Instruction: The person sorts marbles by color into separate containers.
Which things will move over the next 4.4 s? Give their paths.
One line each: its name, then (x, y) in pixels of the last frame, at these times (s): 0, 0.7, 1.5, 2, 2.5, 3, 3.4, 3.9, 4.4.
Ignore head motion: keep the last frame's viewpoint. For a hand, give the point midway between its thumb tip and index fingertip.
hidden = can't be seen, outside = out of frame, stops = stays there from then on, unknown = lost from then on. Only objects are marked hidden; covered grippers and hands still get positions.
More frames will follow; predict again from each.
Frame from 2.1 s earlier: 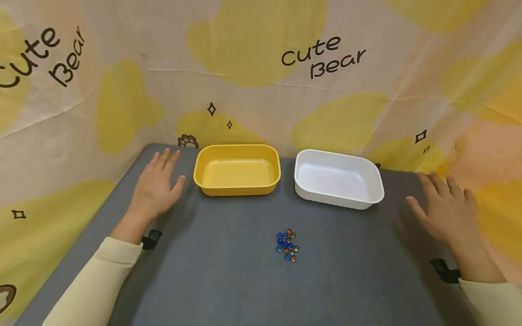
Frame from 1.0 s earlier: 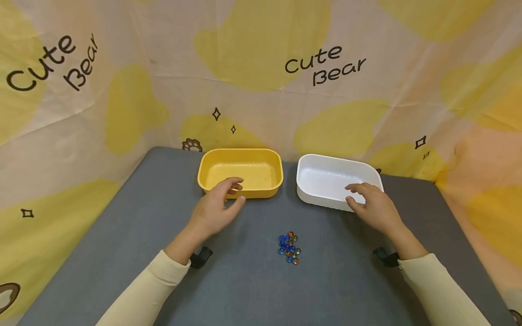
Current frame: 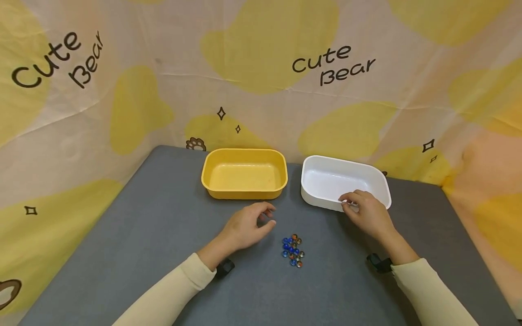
blue glass marble: (285, 240) (285, 240) (287, 239) (287, 238) (288, 237) (286, 216) (279, 194) (267, 180) (256, 175)
left hand: (272, 218) (282, 234) (284, 240) (284, 239) (284, 239) (281, 218) (275, 198) (263, 182) (252, 176)

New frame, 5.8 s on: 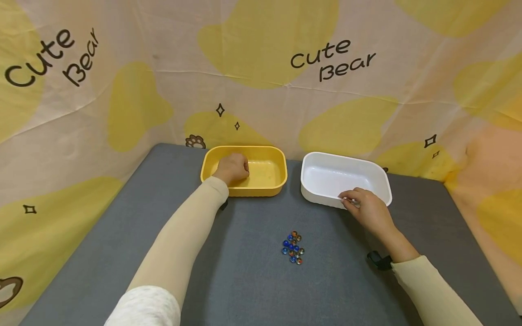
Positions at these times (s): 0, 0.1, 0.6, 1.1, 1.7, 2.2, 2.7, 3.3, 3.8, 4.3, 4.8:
left hand: (243, 174) (243, 174) (247, 171) (249, 169) (250, 177) (251, 188) (265, 209) (280, 234) (282, 241) stops

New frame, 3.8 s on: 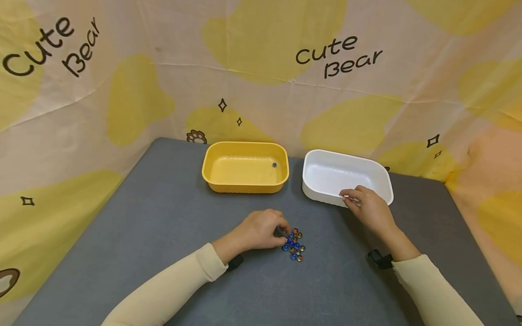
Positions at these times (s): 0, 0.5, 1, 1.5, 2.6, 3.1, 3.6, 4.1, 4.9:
dark blue glass marble: (289, 240) (289, 240) (288, 239) (288, 238) (277, 216) (273, 203) (265, 189) (256, 174) (252, 167)
left hand: (284, 239) (283, 241) (284, 242) (284, 240) (273, 218) (269, 206) (261, 192) (253, 176) (248, 168)

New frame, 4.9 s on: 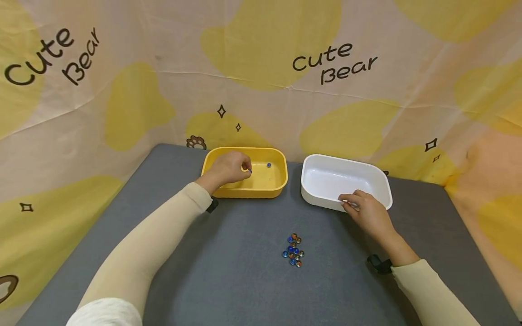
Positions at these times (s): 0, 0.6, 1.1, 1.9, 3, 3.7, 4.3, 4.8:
dark blue glass marble: (250, 172) (247, 171) (245, 175) hidden hidden (243, 164) stops
left hand: (247, 173) (244, 174) (241, 176) (243, 174) (248, 175) (256, 192) (274, 217) (284, 231)

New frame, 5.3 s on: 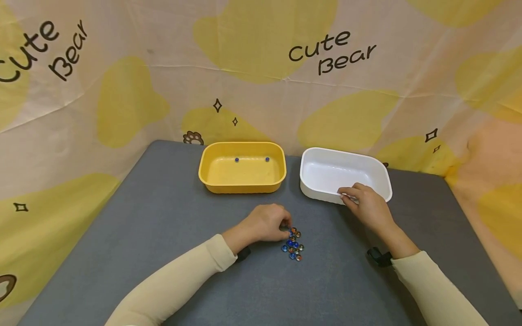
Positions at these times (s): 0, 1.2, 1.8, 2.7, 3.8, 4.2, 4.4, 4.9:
blue glass marble: (290, 234) (291, 233) (287, 226) (275, 207) (261, 179) (255, 172) (252, 169) (248, 171)
left hand: (286, 233) (286, 236) (283, 228) (272, 209) (258, 179) (252, 173) (250, 171) (245, 171)

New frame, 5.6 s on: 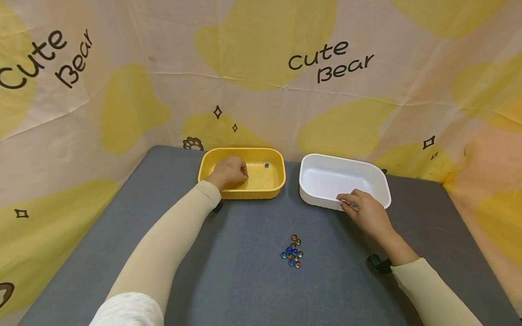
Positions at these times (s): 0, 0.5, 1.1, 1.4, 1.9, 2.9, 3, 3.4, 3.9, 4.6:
left hand: (243, 178) (244, 178) (243, 175) (238, 174) (237, 174) (244, 184) (246, 188) (254, 205) (265, 225) (278, 250)

